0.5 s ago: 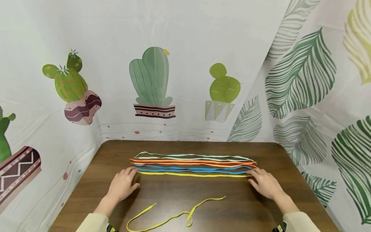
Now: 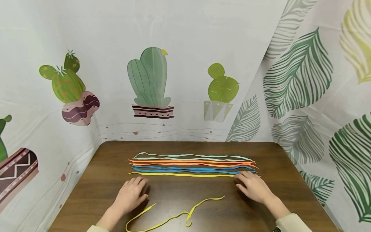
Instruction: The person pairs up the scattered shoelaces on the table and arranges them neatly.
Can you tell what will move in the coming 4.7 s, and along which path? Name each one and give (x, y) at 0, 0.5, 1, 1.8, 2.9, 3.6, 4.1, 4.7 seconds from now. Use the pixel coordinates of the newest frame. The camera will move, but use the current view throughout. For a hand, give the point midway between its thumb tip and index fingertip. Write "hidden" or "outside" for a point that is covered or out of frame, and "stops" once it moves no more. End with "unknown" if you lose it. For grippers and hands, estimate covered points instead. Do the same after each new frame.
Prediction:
yellow shoelace: (173, 218) (173, 218) (173, 218) (174, 218) (184, 195) (189, 186) (191, 182) (193, 179)
left hand: (149, 189) (151, 202) (151, 207) (149, 204) (131, 191) (127, 185) (127, 183) (129, 178)
right hand: (237, 182) (223, 191) (216, 199) (221, 195) (243, 183) (256, 178) stops

